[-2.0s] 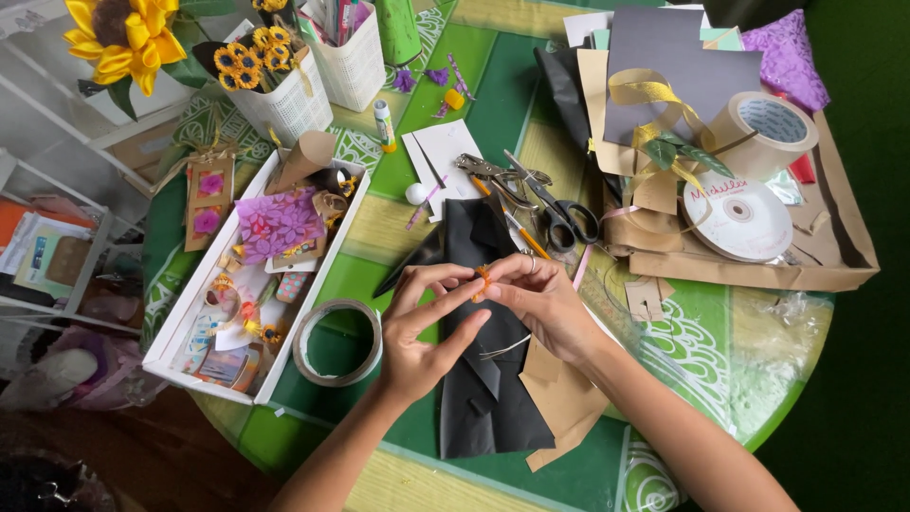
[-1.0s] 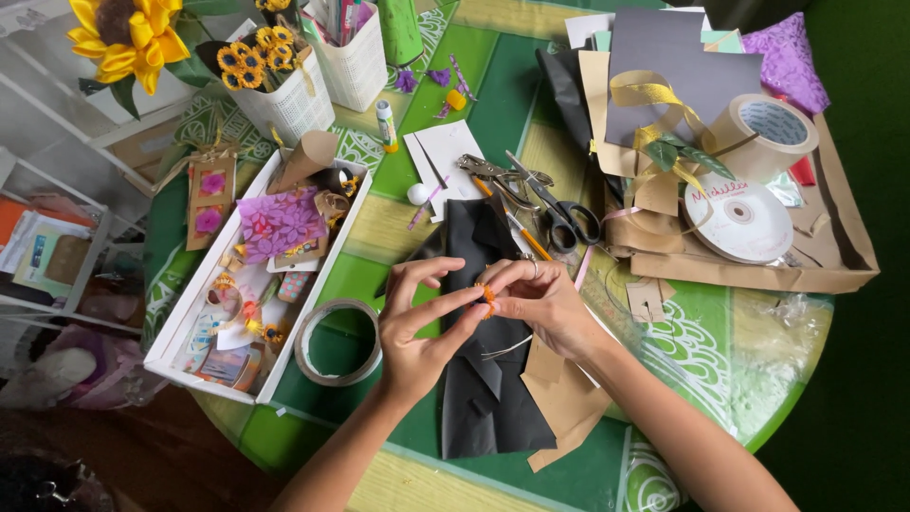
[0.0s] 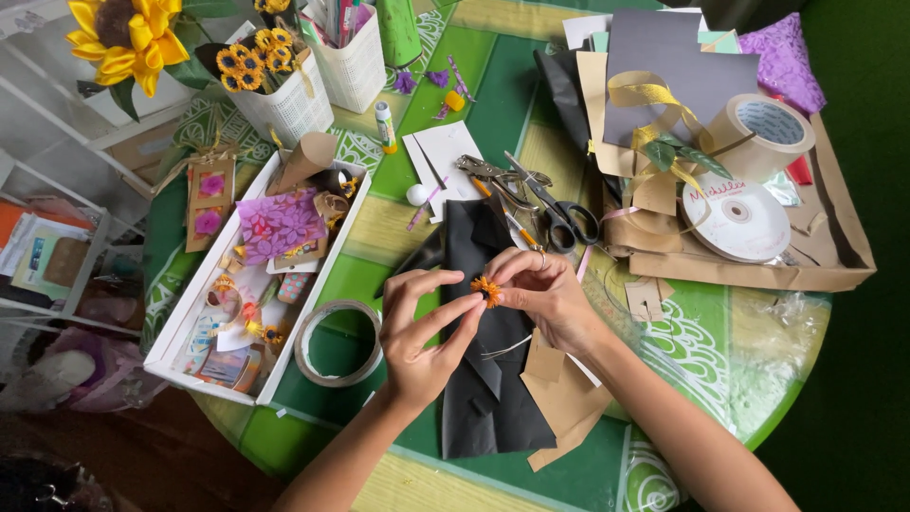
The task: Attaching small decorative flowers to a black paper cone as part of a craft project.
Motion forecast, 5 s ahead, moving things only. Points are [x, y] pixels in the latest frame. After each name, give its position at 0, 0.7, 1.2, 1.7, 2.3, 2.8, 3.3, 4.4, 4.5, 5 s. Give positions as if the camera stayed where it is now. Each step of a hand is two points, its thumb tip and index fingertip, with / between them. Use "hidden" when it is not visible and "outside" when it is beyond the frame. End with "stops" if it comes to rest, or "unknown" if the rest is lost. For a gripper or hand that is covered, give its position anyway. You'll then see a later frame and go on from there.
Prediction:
left hand: [483, 301]/[482, 297] [474, 305]/[475, 294] [467, 296]/[470, 287] [472, 299]/[475, 296] [493, 309]/[490, 294] [494, 311]/[491, 295] [498, 311]/[486, 291] [504, 325]/[484, 275] [497, 314]/[489, 286] [506, 317]/[493, 275]

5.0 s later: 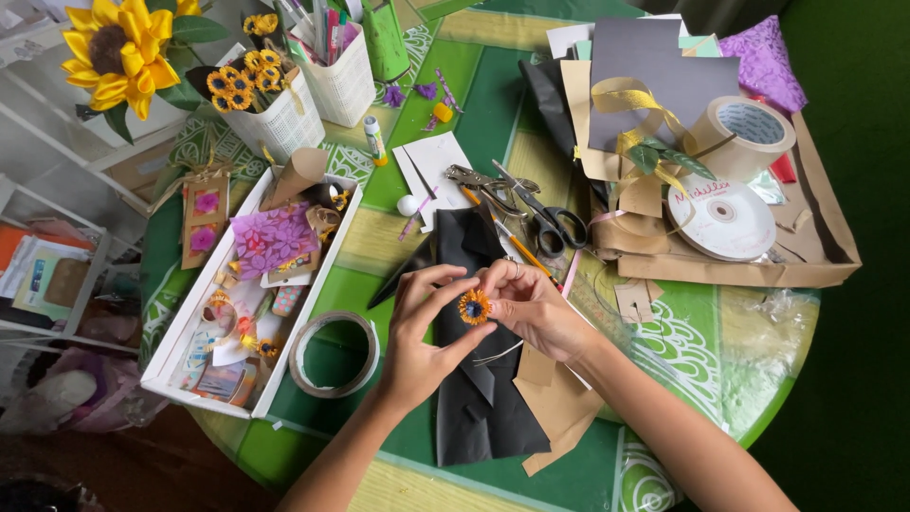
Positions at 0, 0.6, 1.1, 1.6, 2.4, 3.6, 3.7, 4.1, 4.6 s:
left hand: [493, 322]/[479, 281] [486, 320]/[470, 284] [478, 313]/[469, 295] [476, 313]/[459, 282] [487, 323]/[471, 300] [482, 318]/[474, 293] [488, 321]/[470, 284] [478, 321]/[481, 303] [486, 320]/[485, 292]

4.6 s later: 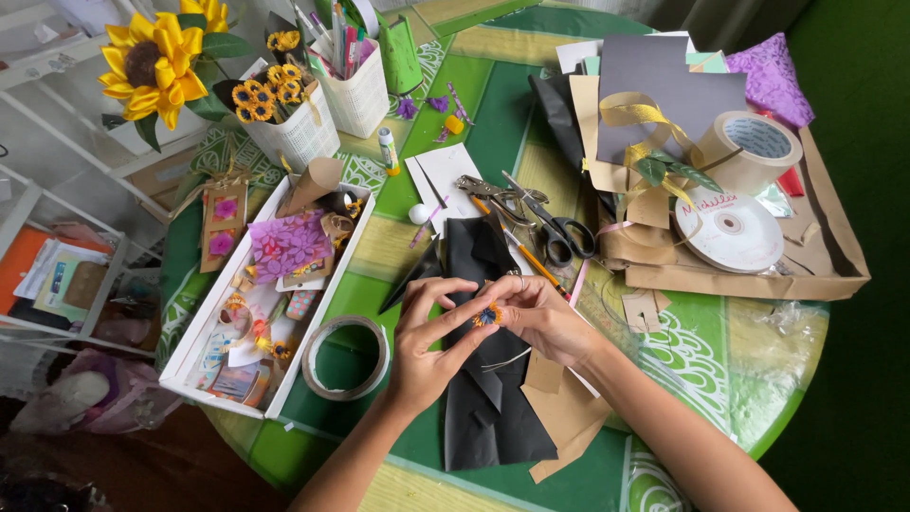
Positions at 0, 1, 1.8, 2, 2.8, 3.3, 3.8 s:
left hand: [494, 324]/[493, 297] [472, 313]/[475, 308] [480, 318]/[480, 312] [484, 316]/[478, 315] [473, 311]/[481, 297] [473, 306]/[476, 297] [479, 314]/[477, 300]

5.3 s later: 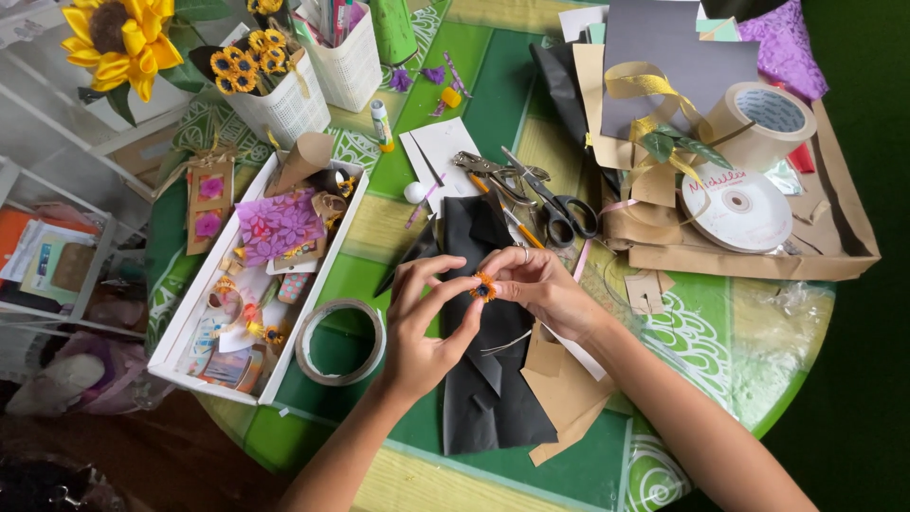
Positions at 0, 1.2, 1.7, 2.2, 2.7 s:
left hand: [480, 298]/[481, 285] [487, 291]/[479, 263] stops

